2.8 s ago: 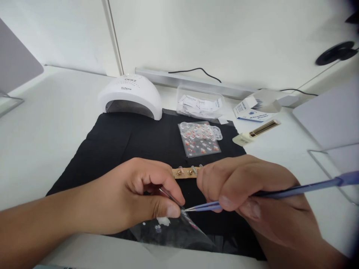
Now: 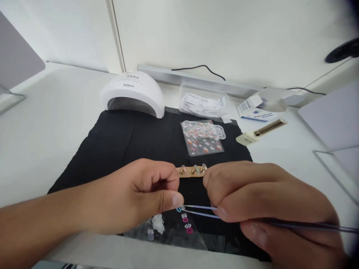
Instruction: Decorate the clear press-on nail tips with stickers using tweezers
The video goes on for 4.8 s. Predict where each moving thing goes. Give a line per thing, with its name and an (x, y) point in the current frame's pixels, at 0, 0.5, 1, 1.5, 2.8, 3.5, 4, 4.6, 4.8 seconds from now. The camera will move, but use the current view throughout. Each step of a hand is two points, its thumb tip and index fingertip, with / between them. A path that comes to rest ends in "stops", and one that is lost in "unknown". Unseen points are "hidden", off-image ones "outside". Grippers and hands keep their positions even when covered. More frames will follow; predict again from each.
purple tweezers: (275, 223) (276, 223) (272, 230) (273, 230) (268, 208) (263, 197) (254, 186) (252, 185) (262, 187)
left hand: (187, 204)/(164, 202) (188, 210)/(164, 204) (185, 205)/(162, 203) (187, 204)/(161, 204) (187, 205)/(162, 201) (186, 204)/(166, 200) (186, 194)/(164, 199) (185, 197)/(162, 197) (188, 195)/(162, 197)

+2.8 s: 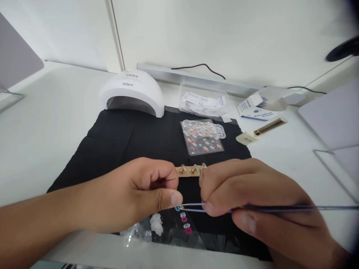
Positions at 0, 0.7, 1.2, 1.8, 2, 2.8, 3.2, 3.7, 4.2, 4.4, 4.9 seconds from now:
purple tweezers: (269, 208) (264, 196) (255, 185) (253, 184) (263, 186) (272, 199) (272, 191) (274, 212) (271, 233) (274, 230) (279, 187)
clear sticker sheet with a few cartoon stickers: (160, 228) (159, 227) (157, 226) (157, 223) (157, 223) (160, 222) (160, 222) (157, 222) (158, 217) (157, 217) (132, 130)
small blue cartoon sticker: (179, 208) (178, 209) (177, 207) (177, 203) (177, 203) (177, 203) (178, 203) (177, 207) (175, 214) (176, 214) (183, 200)
left hand: (186, 204)/(162, 200) (186, 203)/(165, 200) (186, 193)/(164, 199) (184, 196)/(162, 196) (187, 195)/(162, 196) (185, 196)/(162, 198) (189, 193)/(163, 196) (187, 194)/(163, 195) (185, 194)/(163, 192) (187, 190)/(162, 192) (129, 99)/(124, 114)
right hand: (230, 207)/(211, 217) (228, 210)/(203, 229) (222, 195)/(200, 216) (220, 195)/(198, 219) (248, 200)/(214, 219) (239, 205)/(212, 217) (231, 193)/(199, 201) (237, 210)/(216, 229) (243, 230)/(221, 245) (253, 225)/(227, 240) (246, 186)/(228, 200)

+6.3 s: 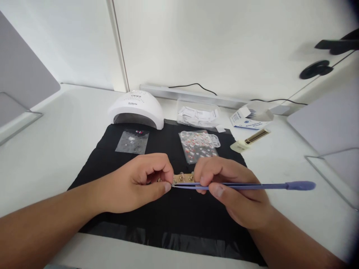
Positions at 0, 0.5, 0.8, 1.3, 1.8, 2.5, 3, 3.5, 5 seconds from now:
purple tweezers: (244, 186) (249, 183) (254, 182) (256, 182) (257, 182) (256, 180) (242, 171) (233, 174) (220, 171)
small blue cartoon sticker: (172, 185) (173, 182) (175, 181) (177, 180) (178, 180) (178, 181) (177, 179) (174, 183) (169, 179)
left hand: (169, 183)/(167, 189) (173, 179)/(166, 185) (173, 179)/(171, 183) (173, 180)/(173, 181) (173, 181)/(172, 184) (175, 184)/(173, 183) (161, 188)/(156, 175) (161, 183)/(160, 180) (164, 187)/(167, 171)
right hand: (209, 182)/(205, 192) (223, 179)/(213, 188) (228, 175)/(216, 183) (231, 176)/(217, 183) (236, 176)/(221, 181) (234, 174)/(223, 175) (215, 167)/(216, 169) (205, 171)/(207, 174) (195, 168)/(196, 171)

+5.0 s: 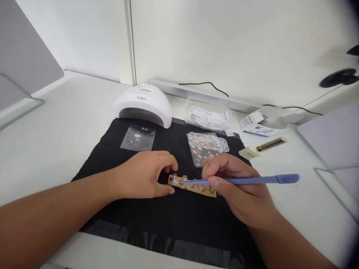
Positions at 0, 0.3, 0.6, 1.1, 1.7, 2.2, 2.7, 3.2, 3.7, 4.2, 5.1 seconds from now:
purple tweezers: (238, 181) (269, 179) (225, 149) (213, 152) (211, 151) (206, 150) (204, 149) (209, 151) stops
small blue cartoon sticker: (175, 182) (184, 175) (175, 177) (174, 183) stops
left hand: (169, 190)/(174, 173) (169, 187)/(171, 176) (172, 187)/(172, 177) (172, 185)/(174, 179) (172, 185)/(176, 179) (171, 181)/(171, 182) (172, 182)/(172, 181) (173, 187)/(176, 177) (173, 186)/(178, 176) (172, 184)/(177, 177) (171, 185)/(178, 178)
right hand: (208, 175)/(209, 179) (223, 171)/(225, 173) (198, 155)/(201, 158) (191, 158)/(194, 160) (193, 158)/(196, 159) (191, 155)/(193, 154) (192, 152)/(193, 151) (193, 157)/(194, 155) stops

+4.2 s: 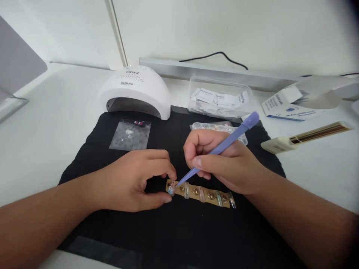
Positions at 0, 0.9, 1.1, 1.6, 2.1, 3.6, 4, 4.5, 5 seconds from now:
purple tweezers: (217, 151) (215, 151) (214, 151) (214, 150) (214, 151) (227, 139) (231, 137) (231, 137) (229, 136)
left hand: (169, 193)/(174, 184) (167, 193)/(175, 186) (167, 193)/(174, 185) (167, 194)/(176, 185) (170, 190)/(176, 186) (160, 185)/(180, 198) (161, 178)/(178, 189) (160, 184)/(181, 196) (154, 160)/(172, 155)
right hand: (191, 161)/(190, 161) (191, 160)/(192, 159) (192, 161)/(193, 159) (190, 160)/(191, 160) (189, 159)/(190, 160) (212, 140)/(217, 138) (220, 135)/(222, 132) (218, 135)/(221, 133) (218, 132)/(219, 134)

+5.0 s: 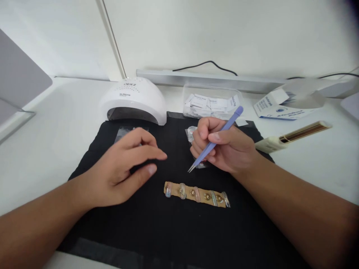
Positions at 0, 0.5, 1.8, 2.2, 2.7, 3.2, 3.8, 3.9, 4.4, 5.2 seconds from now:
purple tweezers: (216, 140) (212, 132) hidden hidden hidden hidden hidden hidden hidden hidden
clear sticker sheet with a few cartoon stickers: (125, 133) (134, 141) hidden hidden hidden hidden hidden hidden hidden hidden
left hand: (152, 164)/(167, 158) (138, 142)/(128, 123) unknown
right hand: (206, 136)/(208, 138) (204, 125)/(202, 134) unknown

